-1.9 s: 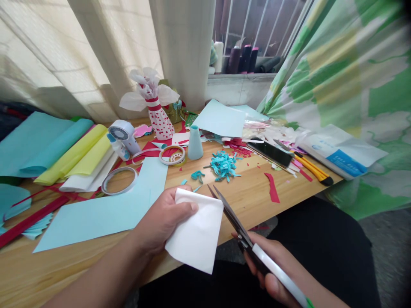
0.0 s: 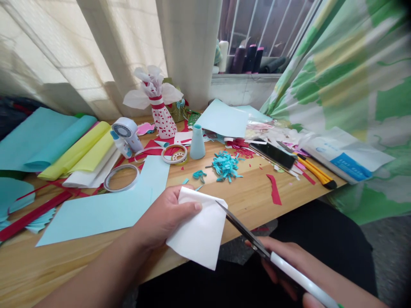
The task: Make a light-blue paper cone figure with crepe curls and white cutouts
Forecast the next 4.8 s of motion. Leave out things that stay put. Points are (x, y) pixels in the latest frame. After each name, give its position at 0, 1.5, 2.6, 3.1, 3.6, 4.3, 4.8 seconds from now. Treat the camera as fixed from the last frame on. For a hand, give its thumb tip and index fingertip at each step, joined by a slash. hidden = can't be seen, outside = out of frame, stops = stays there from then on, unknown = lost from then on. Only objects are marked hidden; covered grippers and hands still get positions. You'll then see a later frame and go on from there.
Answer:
large scissors with white-grey handles: (263, 251) (256, 247) (252, 246) (249, 245) (247, 244) (253, 247) (255, 246)
folded white paper sheet: (199, 229) (203, 226) (205, 223) (207, 231) (206, 234) (195, 232) (198, 224)
left hand: (207, 205)/(198, 205) (209, 201)/(202, 203) (210, 203)/(209, 201) (214, 212)/(214, 209) (214, 214)/(213, 212) (201, 197)/(189, 203) (201, 196)/(190, 203)
right hand: outside/(249, 246) outside/(242, 254) outside/(238, 242) outside/(235, 242) outside/(233, 232) outside/(240, 246) outside/(242, 249)

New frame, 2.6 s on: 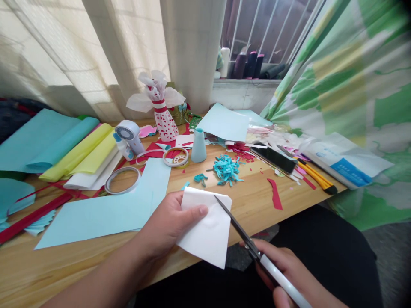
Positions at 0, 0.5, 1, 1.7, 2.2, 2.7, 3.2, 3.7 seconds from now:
large scissors with white-grey handles: (254, 252) (251, 250) (250, 249) (256, 253) (257, 252) (253, 251) (250, 249) (247, 247)
folded white paper sheet: (207, 228) (209, 235) (208, 239) (197, 236) (200, 228) (202, 232) (203, 233) (204, 228)
left hand: (212, 207)/(210, 205) (216, 216)/(216, 213) (217, 218)/(215, 217) (203, 201)/(191, 206) (203, 200)/(192, 207) (207, 211)/(194, 214) (208, 212)/(195, 213) (209, 204)/(195, 212)
right hand: outside/(239, 248) outside/(236, 247) outside/(235, 237) outside/(242, 251) outside/(244, 255) outside/(241, 244) outside/(238, 244) outside/(238, 254)

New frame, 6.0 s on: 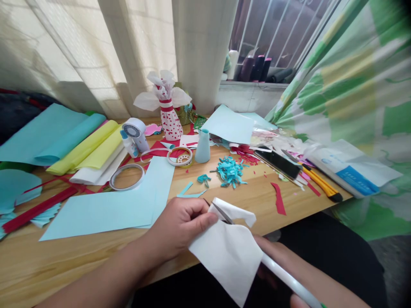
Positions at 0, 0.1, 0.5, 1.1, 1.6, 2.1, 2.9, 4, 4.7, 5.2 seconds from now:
large scissors with white-grey handles: hidden (264, 259) (265, 259) (267, 269) (262, 268) (261, 268) (274, 182) (273, 176) stops
folded white paper sheet: (228, 256) (227, 255) (231, 246) (234, 237) (232, 236) (232, 236) (161, 203) stops
small white wing-shaped paper cutout: hidden hidden hidden hidden hidden hidden (221, 193) (223, 183) (224, 185) (222, 194)
left hand: (217, 215)/(203, 229) (216, 214)/(204, 230) (218, 211)/(201, 228) (219, 214)/(210, 231) (211, 199)/(207, 209) (213, 199)/(209, 211) (222, 200)/(216, 195) (218, 189)/(215, 189) (224, 193)/(222, 197) (222, 192)/(219, 190)

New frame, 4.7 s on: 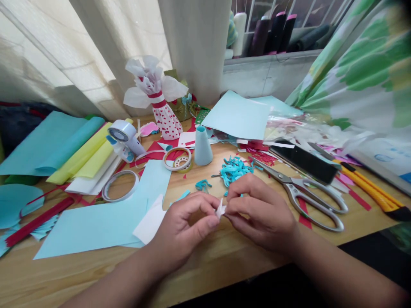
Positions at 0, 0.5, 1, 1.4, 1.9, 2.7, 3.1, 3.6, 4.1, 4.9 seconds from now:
small white wing-shaped paper cutout: (221, 209) (219, 220) (216, 214) (218, 213) (217, 215) (213, 194) (212, 192) (212, 201) (212, 202) (210, 206)
left hand: (220, 221)/(218, 226) (219, 216)/(216, 211) (216, 207)/(209, 201) (221, 217)/(211, 197) (217, 210)/(208, 193) (213, 201)/(203, 207) (219, 210)/(217, 214) (210, 199)/(205, 207) (212, 201)/(209, 201) (213, 201)/(205, 203)
right hand: (231, 209)/(228, 218) (228, 215)/(229, 217) (219, 216)/(218, 192) (224, 217)/(220, 196) (218, 214)/(215, 191) (220, 207)/(219, 177) (222, 202)/(223, 178) (223, 210)/(216, 180) (215, 221)/(215, 175) (219, 210)/(221, 210)

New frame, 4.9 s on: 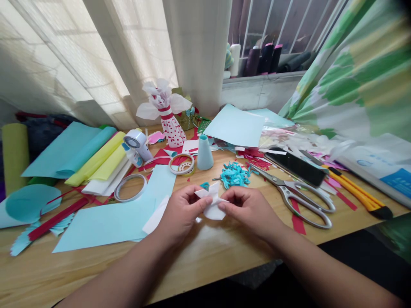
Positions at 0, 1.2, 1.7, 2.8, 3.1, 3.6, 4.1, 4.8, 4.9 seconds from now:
small white wing-shaped paper cutout: (212, 202) (217, 199) (213, 199) (216, 209) (216, 204) (216, 202) (216, 202) (226, 200) (222, 199)
left hand: (214, 197)/(208, 199) (219, 205)/(213, 193) (212, 195)/(215, 205) (222, 209)/(221, 220) (219, 205)/(216, 207) (214, 197)/(211, 206) (215, 198)/(214, 207) (208, 197)/(198, 195) (220, 217)/(212, 201)
right hand: (219, 205)/(221, 206) (236, 204)/(233, 210) (229, 206)/(226, 210) (234, 191)/(232, 197) (226, 203)/(230, 209) (228, 202)/(228, 205) (224, 210)/(228, 211) (230, 201)/(236, 194) (229, 202)/(234, 193)

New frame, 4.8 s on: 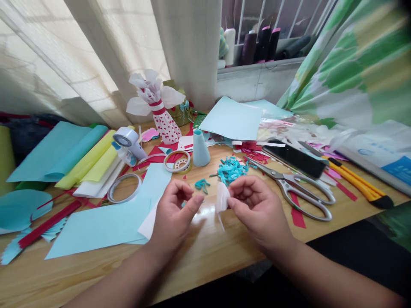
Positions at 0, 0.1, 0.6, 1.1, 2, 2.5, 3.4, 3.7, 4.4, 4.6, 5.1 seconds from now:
small white wing-shaped paper cutout: (222, 198) (217, 197) (206, 188) (206, 188) (209, 194) (219, 197) (211, 211) (202, 199) (204, 197) (206, 198) (218, 207)
left hand: (203, 196)/(193, 194) (216, 217)/(207, 200) (193, 183)/(189, 192) (195, 198)/(200, 200) (192, 197)/(197, 207) (201, 199)/(203, 189) (215, 204)/(209, 212) (202, 190)/(196, 202) (198, 191)/(205, 201) (221, 213)/(211, 189) (217, 206)/(219, 216)
right hand: (226, 199)/(233, 191) (226, 200)/(230, 190) (227, 194)/(231, 185) (223, 205)/(222, 181) (222, 193)/(219, 184) (229, 189)/(225, 189) (220, 197)/(221, 198) (219, 207)/(222, 185) (214, 206)/(213, 210) (224, 194)/(224, 199) (234, 186)/(235, 189)

